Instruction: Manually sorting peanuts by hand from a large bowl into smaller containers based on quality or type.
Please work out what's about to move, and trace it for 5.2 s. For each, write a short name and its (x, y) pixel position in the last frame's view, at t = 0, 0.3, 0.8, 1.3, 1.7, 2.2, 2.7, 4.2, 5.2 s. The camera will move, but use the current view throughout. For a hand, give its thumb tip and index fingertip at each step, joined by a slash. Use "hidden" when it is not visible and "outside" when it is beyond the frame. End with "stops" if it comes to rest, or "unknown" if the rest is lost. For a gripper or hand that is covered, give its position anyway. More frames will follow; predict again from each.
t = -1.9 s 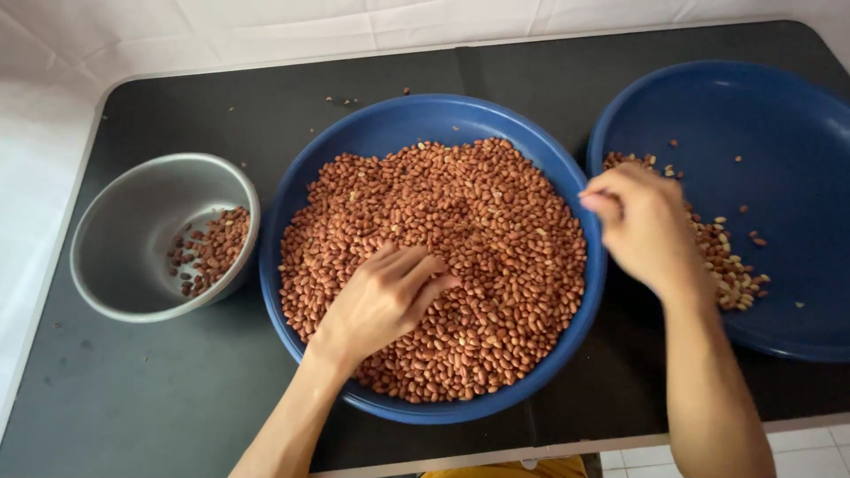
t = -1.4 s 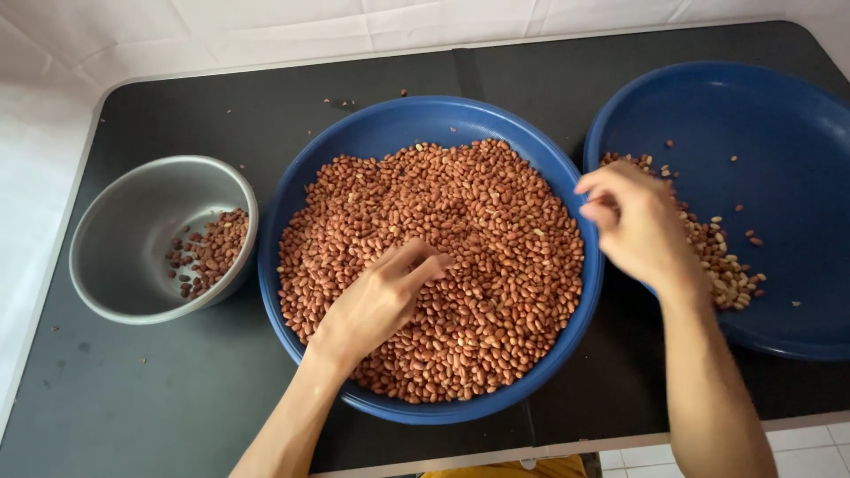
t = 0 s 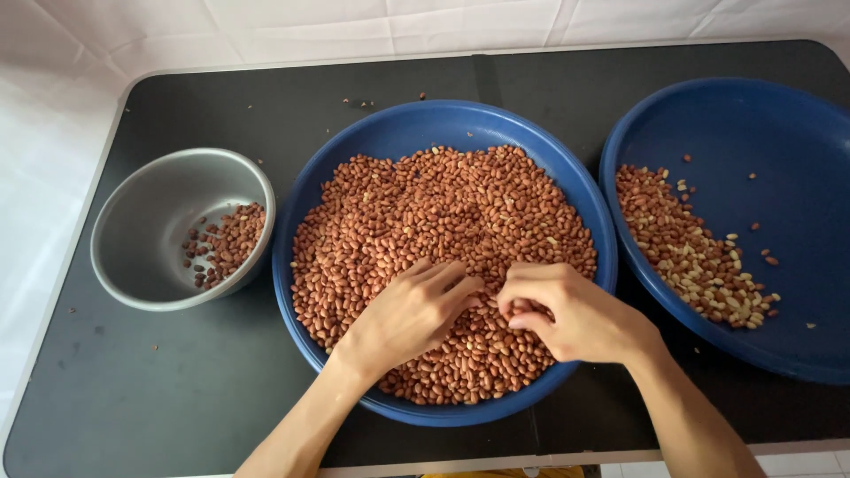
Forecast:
left hand: (476, 300)/(474, 297) (483, 307)/(483, 306) (475, 306)/(488, 304) (461, 314)/(517, 302) (484, 315)/(493, 310) (442, 291)/(472, 286) (451, 275)/(461, 270) (393, 261)/(432, 243) (366, 250)/(407, 230)
right hand: (511, 315)/(493, 312) (507, 325)/(486, 315) (509, 324)/(505, 324) (629, 203)/(623, 206) (661, 194)/(649, 186) (667, 200)/(642, 191) (558, 220)/(554, 217) (651, 205)/(633, 184) (632, 208)/(604, 186)

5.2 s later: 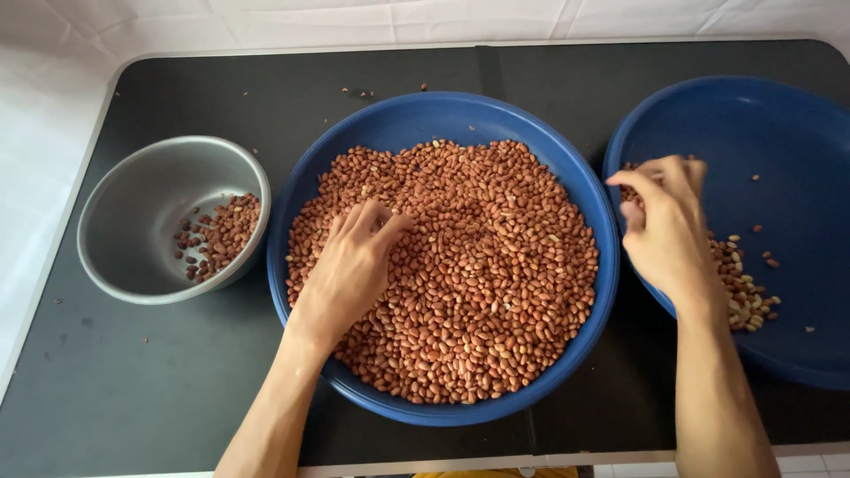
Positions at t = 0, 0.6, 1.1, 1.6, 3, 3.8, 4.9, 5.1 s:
left hand: (365, 245)/(408, 226) (388, 236)/(397, 227) (430, 254)/(448, 242) (441, 258)/(433, 257) (440, 286)/(441, 278) (451, 292)/(468, 276) (444, 289)/(446, 283) (449, 284)/(441, 280)
right hand: (638, 208)/(611, 185) (562, 246)/(561, 255) (548, 234)/(540, 243) (523, 246)/(508, 256) (509, 273)/(488, 289) (647, 209)/(642, 204) (514, 263)/(502, 262) (497, 271)/(491, 285)

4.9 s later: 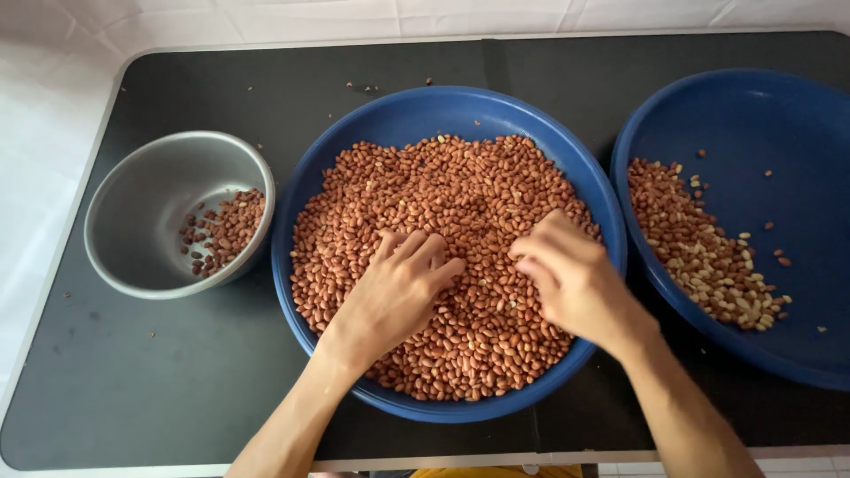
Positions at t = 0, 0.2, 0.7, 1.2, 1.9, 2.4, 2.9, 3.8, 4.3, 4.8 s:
left hand: (448, 285)/(450, 279) (453, 280)/(445, 276) (452, 277)/(445, 270) (469, 294)/(464, 288) (466, 284)/(454, 280) (465, 286)/(451, 279) (474, 286)/(470, 276) (473, 286)/(468, 280) (470, 286)/(463, 278) (464, 282)/(461, 277)
right hand: (519, 259)/(507, 259) (501, 268)/(495, 281) (525, 256)/(523, 267) (530, 251)/(526, 262) (523, 297)/(523, 308) (529, 275)/(517, 300) (527, 256)/(500, 273) (502, 273)/(503, 290) (499, 279)/(504, 297) (502, 270)/(496, 285)

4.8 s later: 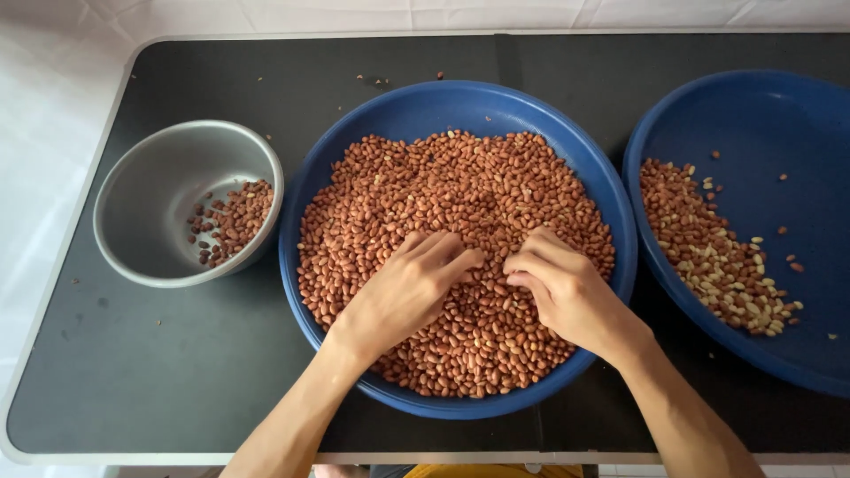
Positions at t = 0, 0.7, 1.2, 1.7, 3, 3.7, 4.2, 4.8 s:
left hand: (474, 279)/(471, 273) (476, 275)/(466, 269) (468, 268)/(472, 255) (473, 268)/(479, 249) (461, 282)/(483, 259) (465, 290)/(475, 279) (447, 293)/(473, 272) (479, 277)/(488, 264)
right hand: (512, 267)/(506, 283) (663, 216)/(643, 208) (721, 236)/(687, 198) (527, 273)/(518, 266) (541, 257)/(546, 256) (586, 234)/(574, 238) (532, 276)/(528, 276) (520, 290)/(530, 292)

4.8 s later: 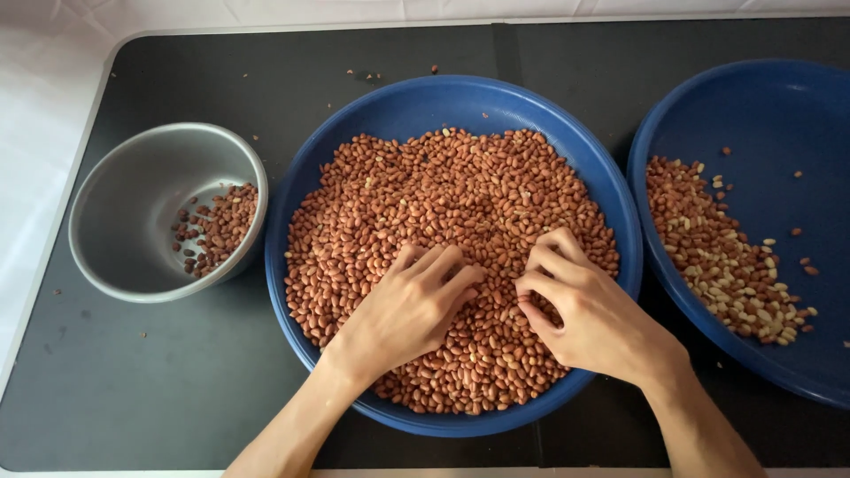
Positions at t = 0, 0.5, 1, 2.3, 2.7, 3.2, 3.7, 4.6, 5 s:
left hand: (472, 292)/(480, 278) (465, 319)/(497, 295) (473, 310)/(493, 288) (488, 315)/(512, 304) (503, 309)/(500, 303) (489, 289)/(472, 291) (469, 285)/(478, 277) (452, 274)/(444, 272) (409, 246)/(420, 238)
right hand: (515, 306)/(526, 307) (528, 304)/(536, 308) (524, 305)/(521, 310) (520, 288)/(512, 293) (507, 299)/(494, 306) (653, 201)/(651, 199) (631, 214)/(621, 212) (529, 268)/(530, 281) (504, 261)/(497, 265)

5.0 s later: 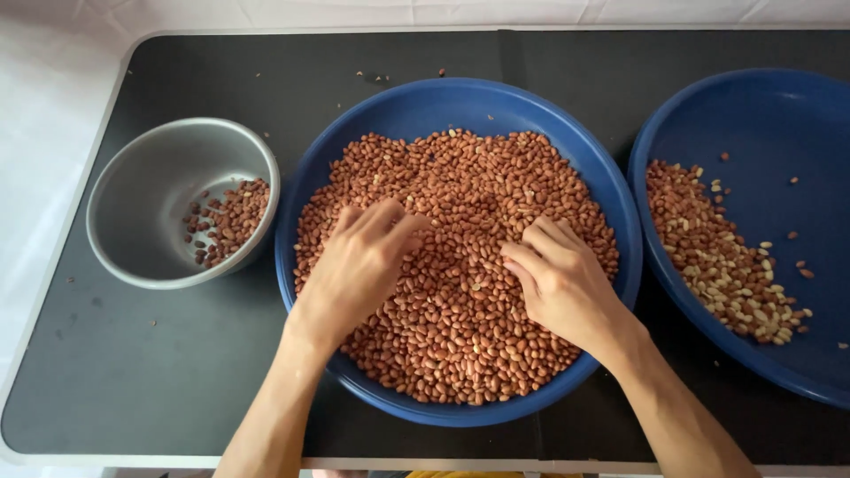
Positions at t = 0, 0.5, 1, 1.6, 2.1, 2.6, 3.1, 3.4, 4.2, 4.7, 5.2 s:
reddish-brown peanut: hidden (540, 257) (538, 257) (551, 250) (561, 244) hidden hidden hidden hidden hidden hidden
left hand: (417, 240)/(427, 233) (413, 258)/(436, 256) (444, 297)/(459, 287) (439, 299)/(454, 285) (440, 264)/(458, 259) (396, 256)/(448, 237) (411, 257)/(457, 241) (424, 256)/(458, 241) (470, 281)/(475, 278) (471, 281)/(470, 276) (450, 260)/(454, 243)
right hand: (508, 256)/(501, 261) (534, 252)/(527, 258) (534, 252)/(526, 259) (549, 245)/(537, 254) (553, 243)/(544, 249) (701, 196)/(690, 189) (675, 205)/(665, 170) (551, 277)/(543, 265) (532, 265)/(512, 278) (490, 320)/(472, 326) (457, 362)/(451, 360)

